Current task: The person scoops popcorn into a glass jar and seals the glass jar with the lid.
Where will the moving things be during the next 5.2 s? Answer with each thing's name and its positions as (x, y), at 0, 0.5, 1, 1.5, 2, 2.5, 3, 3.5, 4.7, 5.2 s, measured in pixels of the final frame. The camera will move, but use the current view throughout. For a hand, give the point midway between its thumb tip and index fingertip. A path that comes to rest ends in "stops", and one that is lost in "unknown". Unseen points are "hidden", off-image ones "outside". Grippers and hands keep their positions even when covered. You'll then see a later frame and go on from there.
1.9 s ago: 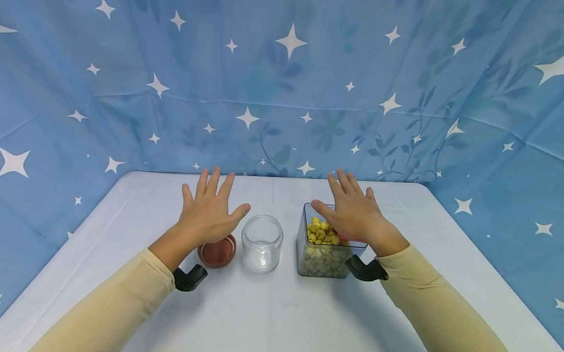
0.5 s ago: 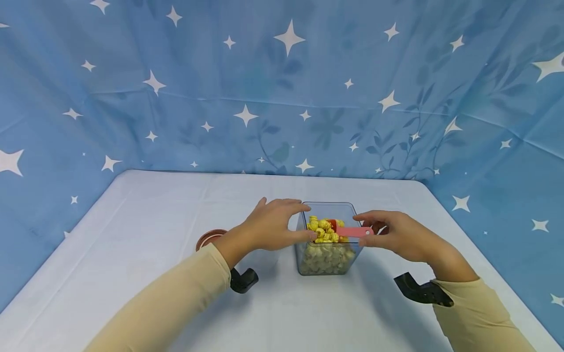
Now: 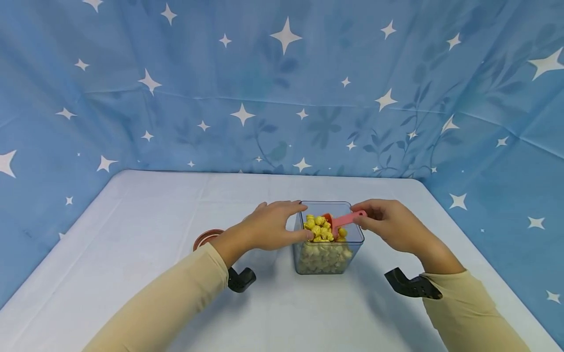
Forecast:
pink plastic scoop: (337, 223) (332, 220) (333, 219) (337, 217) (341, 216) (342, 216) (347, 213) (349, 209) (307, 205) (297, 207)
right hand: (357, 216) (353, 210) (357, 206) (362, 204) (369, 204) (368, 206) (378, 202) (381, 198) (341, 192) (327, 190)

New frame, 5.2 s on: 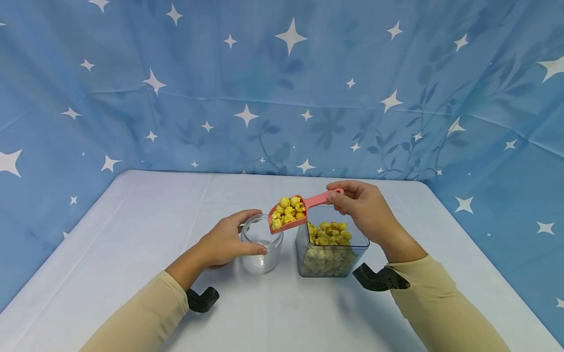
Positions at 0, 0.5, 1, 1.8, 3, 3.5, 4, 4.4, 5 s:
pink plastic scoop: (300, 209) (297, 209) (299, 210) (354, 210) (346, 221) (347, 219) (336, 224) stops
left hand: (269, 230) (269, 230) (268, 231) (284, 214) unknown
right hand: (331, 192) (328, 192) (330, 193) (388, 194) (367, 205) (366, 205) (356, 214) (355, 213) (359, 209)

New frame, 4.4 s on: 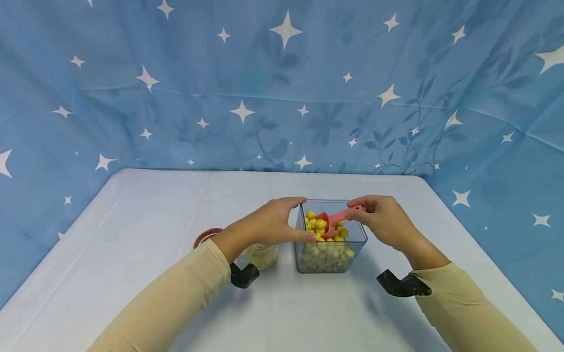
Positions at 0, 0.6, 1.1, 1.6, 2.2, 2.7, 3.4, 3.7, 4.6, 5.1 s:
pink plastic scoop: (330, 221) (332, 217) (338, 214) (345, 214) (344, 215) (346, 211) (346, 207) (339, 205) (305, 204) (299, 207)
right hand: (352, 209) (356, 205) (368, 203) (373, 204) (372, 205) (377, 202) (377, 198) (370, 195) (340, 190) (329, 190)

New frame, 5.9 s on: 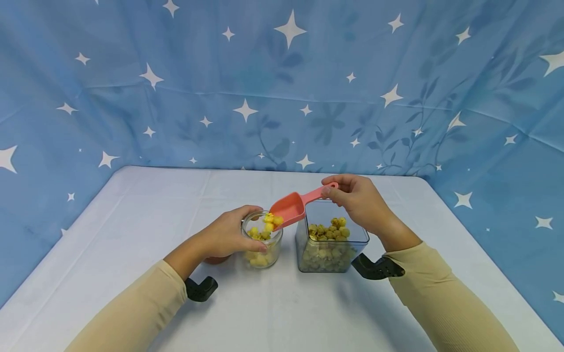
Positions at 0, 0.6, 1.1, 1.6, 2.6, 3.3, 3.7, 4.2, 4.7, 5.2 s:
pink plastic scoop: (298, 205) (302, 206) (351, 201) (352, 211) (332, 222) (328, 217) (327, 218) (333, 212) (337, 211) (338, 211)
left hand: (269, 228) (269, 229) (275, 217) (316, 214) (320, 217) (320, 217) unknown
right hand: (327, 188) (335, 187) (384, 186) (382, 190) (352, 210) (351, 206) (350, 206) (364, 201) (371, 203) (372, 205)

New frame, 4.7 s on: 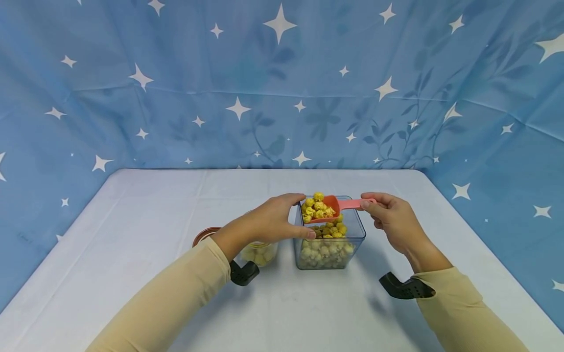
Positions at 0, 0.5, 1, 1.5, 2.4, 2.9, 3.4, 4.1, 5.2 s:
pink plastic scoop: (333, 207) (334, 208) (335, 208) (339, 205) (327, 194) (304, 198) (296, 205) (290, 206) (337, 199)
right hand: (367, 199) (367, 200) (367, 201) (372, 199) (362, 187) (339, 186) (328, 188) (321, 185) (370, 176)

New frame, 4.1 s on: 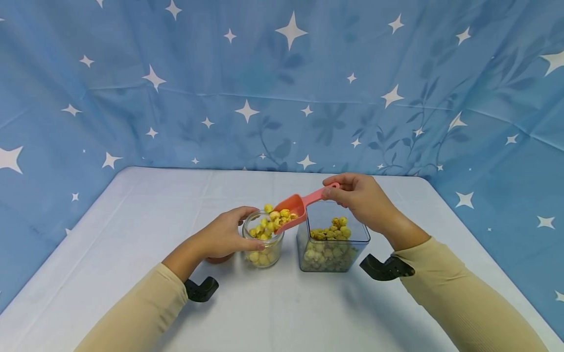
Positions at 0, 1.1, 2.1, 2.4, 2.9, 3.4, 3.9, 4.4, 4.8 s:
pink plastic scoop: (297, 207) (342, 202) (356, 214) (356, 219) (350, 225) (343, 231) (337, 234) stops
left hand: (266, 228) (277, 216) (320, 216) (320, 216) unknown
right hand: (328, 188) (376, 180) (375, 186) (367, 193) (366, 204) (364, 214) (359, 218) (359, 224) (360, 223)

